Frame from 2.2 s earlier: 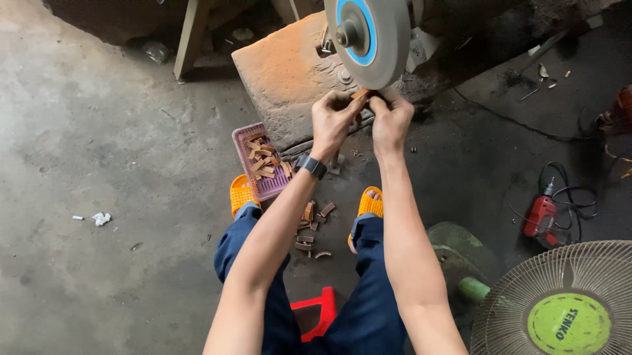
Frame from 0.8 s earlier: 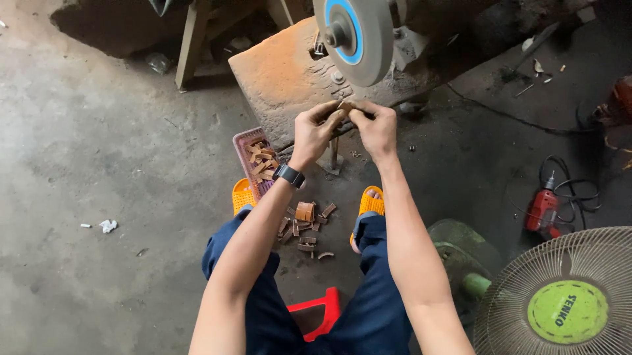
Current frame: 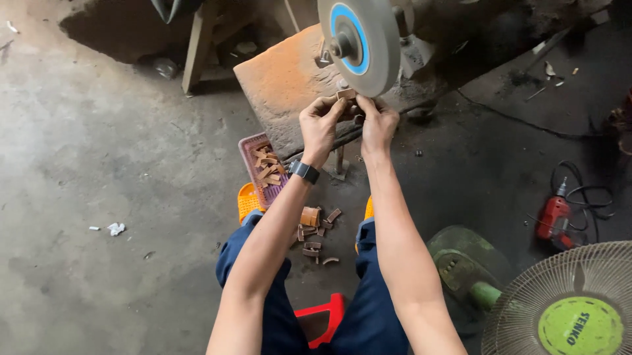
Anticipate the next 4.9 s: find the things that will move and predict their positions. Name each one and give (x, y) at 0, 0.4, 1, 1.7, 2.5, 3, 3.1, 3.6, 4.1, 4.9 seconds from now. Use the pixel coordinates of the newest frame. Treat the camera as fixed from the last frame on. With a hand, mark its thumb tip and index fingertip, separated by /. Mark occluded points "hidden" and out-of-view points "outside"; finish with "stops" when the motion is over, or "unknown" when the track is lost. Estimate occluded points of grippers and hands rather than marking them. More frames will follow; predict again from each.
small curved wooden piece: (347, 95) (345, 107) (357, 106) (348, 106) (355, 105) (337, 122) (336, 127) hidden hidden hidden
bunch of curved wooden pieces: (310, 216) (310, 216) (310, 216) (310, 216) (310, 216) (310, 216) (310, 216) (302, 215) (295, 213) (303, 219)
left hand: (346, 100)/(344, 100) (336, 115)/(331, 104) (359, 110)/(350, 106) (346, 115)/(339, 114) (359, 110)/(350, 106) (333, 140)/(323, 131) (337, 157)/(318, 142) (281, 170)/(262, 158) (263, 170)/(265, 169) (273, 225)/(257, 199)
right hand: (359, 94)/(357, 97) (353, 109)/(353, 113) (368, 112)/(359, 102) (355, 118)/(351, 101) (363, 110)/(359, 95) (341, 124)/(343, 124) (340, 125)/(343, 125) (284, 215)/(288, 217) (287, 210)/(309, 210) (300, 230)/(318, 208)

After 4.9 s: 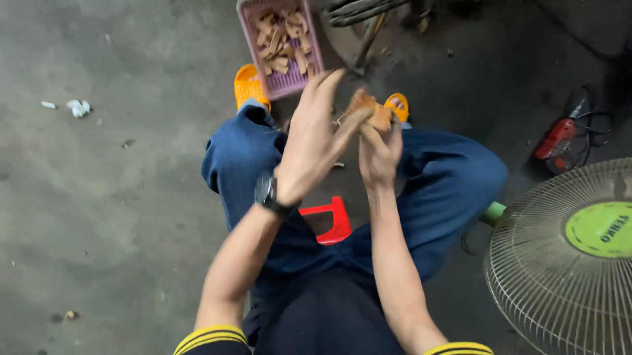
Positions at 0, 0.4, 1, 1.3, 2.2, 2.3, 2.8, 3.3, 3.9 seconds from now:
bunch of curved wooden pieces: (369, 111) (377, 204) (384, 229) (382, 228) (373, 244) (375, 245) (370, 235) (363, 232) (368, 242)
left hand: (365, 110)/(342, 70) (396, 234)/(382, 176) (396, 261)/(385, 213) (399, 268)/(383, 215) (366, 216)/(376, 216) (373, 215)/(382, 224) (367, 201)/(372, 214) (351, 195)/(371, 213) (358, 206)/(376, 235)
right hand: (363, 125)/(389, 101) (387, 248)/(422, 188) (382, 259)/(395, 205) (383, 248)/(392, 210) (380, 236)/(376, 224) (382, 219)/(377, 223) (373, 200)/(381, 218) (355, 198)/(368, 214) (358, 195)/(383, 208)

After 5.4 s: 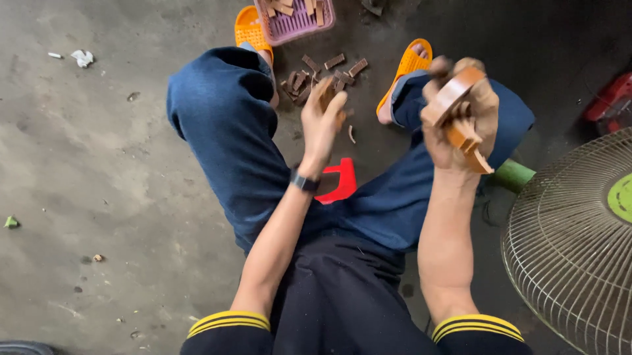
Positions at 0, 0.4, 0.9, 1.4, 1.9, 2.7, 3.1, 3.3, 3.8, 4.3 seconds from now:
bunch of curved wooden pieces: (460, 120) (379, 143) (384, 35) outside outside outside outside outside outside outside
left hand: (343, 93)/(332, 78) (338, 69)/(321, 61) (382, 101)/(403, 18) outside outside outside outside outside outside outside
right hand: (479, 84)/(462, 72) (383, 115)/(378, 110) (384, 11)/(387, 6) outside (297, 12)/(299, 6) outside outside outside outside outside

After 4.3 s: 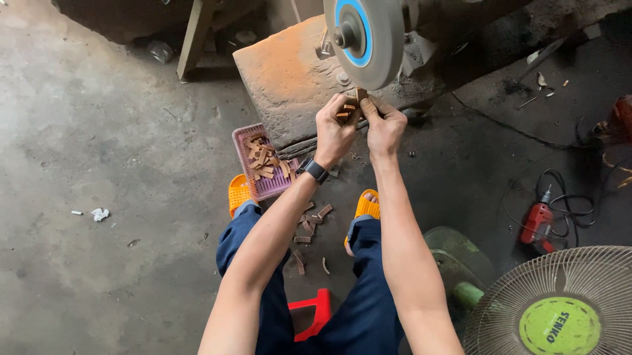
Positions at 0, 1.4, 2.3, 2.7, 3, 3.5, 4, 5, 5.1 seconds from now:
bunch of curved wooden pieces: (346, 110) (352, 110) (347, 109) (350, 107) (342, 109) (333, 117) (329, 103) (325, 109) (331, 108)
small curved wooden piece: (361, 95) (369, 96) (362, 94) (367, 94) (359, 94) (364, 107) (353, 90) (348, 98) (354, 98)
left hand: (359, 107)/(360, 104) (365, 106)/(367, 103) (360, 106)/(360, 103) (365, 106)/(365, 101) (357, 107)/(358, 102) (353, 113)/(338, 95) (349, 95)/(348, 94) (341, 105)/(333, 98) (354, 105)/(344, 101)
right hand: (356, 95)/(360, 94) (364, 94)/(368, 92) (360, 93)/(363, 91) (363, 91)/(366, 91) (356, 93)/(360, 93) (361, 102)/(364, 104) (359, 86)/(363, 89) (354, 102)/(355, 106) (356, 93)/(357, 94)

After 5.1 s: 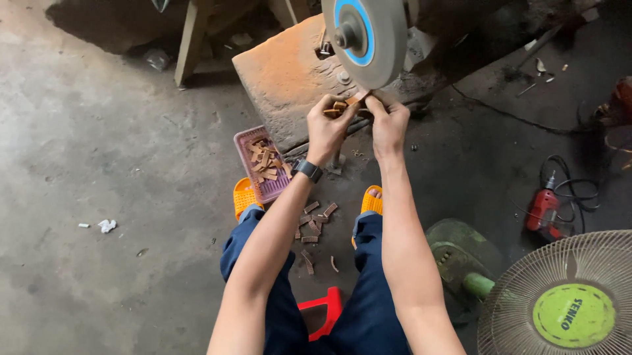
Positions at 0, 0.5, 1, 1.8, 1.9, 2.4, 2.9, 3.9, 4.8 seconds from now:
bunch of curved wooden pieces: (335, 108) (334, 107) (331, 104) (330, 121) (328, 122) (345, 107) (329, 101) (333, 105) (338, 100)
small curved wooden piece: (357, 98) (356, 96) (352, 95) (354, 104) (358, 106) (370, 97) (350, 90) (355, 96) (357, 93)
left hand: (357, 104)/(347, 101) (354, 102)/(345, 105) (353, 100)/(343, 103) (354, 119)/(340, 110) (357, 122)/(340, 100) (363, 102)/(361, 104) (348, 94)/(343, 99) (355, 101)/(345, 102) (363, 93)/(354, 97)
right hand: (360, 93)/(361, 93) (359, 105)/(353, 88) (355, 103)/(350, 89) (351, 110)/(352, 107) (355, 112)/(353, 106) (378, 102)/(379, 103) (362, 88)/(362, 93) (362, 102)/(357, 88) (366, 99)/(362, 83)

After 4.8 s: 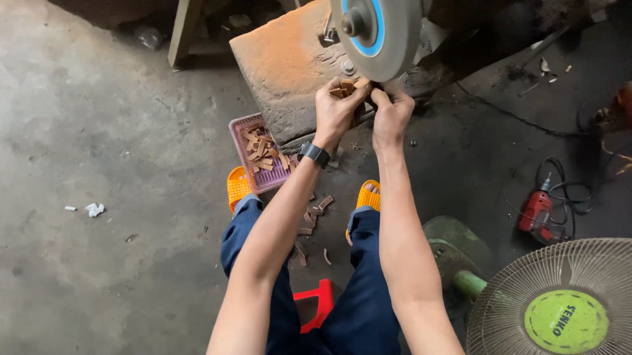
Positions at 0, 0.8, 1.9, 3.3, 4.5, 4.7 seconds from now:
bunch of curved wooden pieces: (342, 91) (333, 114) (359, 146) (360, 107) (350, 103) (351, 103)
small curved wooden piece: (362, 85) (362, 102) hidden hidden hidden hidden
small curved wooden piece: hidden hidden (394, 116) (379, 89) (367, 85) (369, 84)
left hand: (369, 85)/(358, 88) (358, 114)/(347, 105) (366, 125)/(377, 121) (379, 100)/(378, 97) (367, 97)/(367, 96) (369, 96)/(370, 96)
right hand: (372, 91)/(368, 74) (365, 96)/(367, 101) (410, 103)/(411, 105) (380, 85)/(378, 88) (363, 81)/(366, 83) (367, 82)/(369, 85)

